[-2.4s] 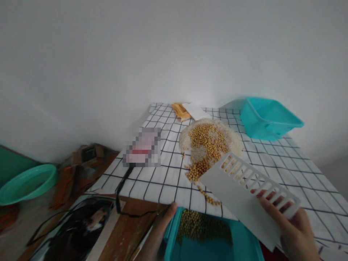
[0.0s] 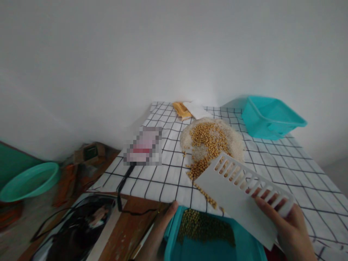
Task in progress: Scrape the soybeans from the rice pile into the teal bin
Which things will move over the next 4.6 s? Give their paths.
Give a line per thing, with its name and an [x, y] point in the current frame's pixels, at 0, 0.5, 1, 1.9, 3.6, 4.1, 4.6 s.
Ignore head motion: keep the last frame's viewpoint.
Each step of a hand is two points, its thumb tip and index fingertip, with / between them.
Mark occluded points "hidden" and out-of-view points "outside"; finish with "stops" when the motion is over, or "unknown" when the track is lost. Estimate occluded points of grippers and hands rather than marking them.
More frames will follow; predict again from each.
right hand: [254, 197]/[249, 193] [249, 193]/[244, 190] [253, 192]/[248, 189] [250, 193]/[246, 191] [248, 192]/[242, 190] stops

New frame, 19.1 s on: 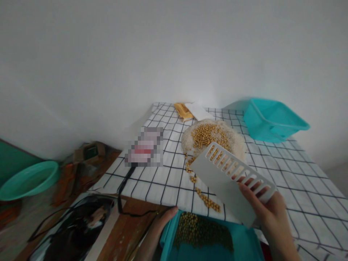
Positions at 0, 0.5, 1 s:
white slotted plastic scraper: [231, 181] [231, 178] [225, 171]
right hand: [240, 185]/[236, 184] [238, 183]/[231, 183] [231, 177]/[225, 178]

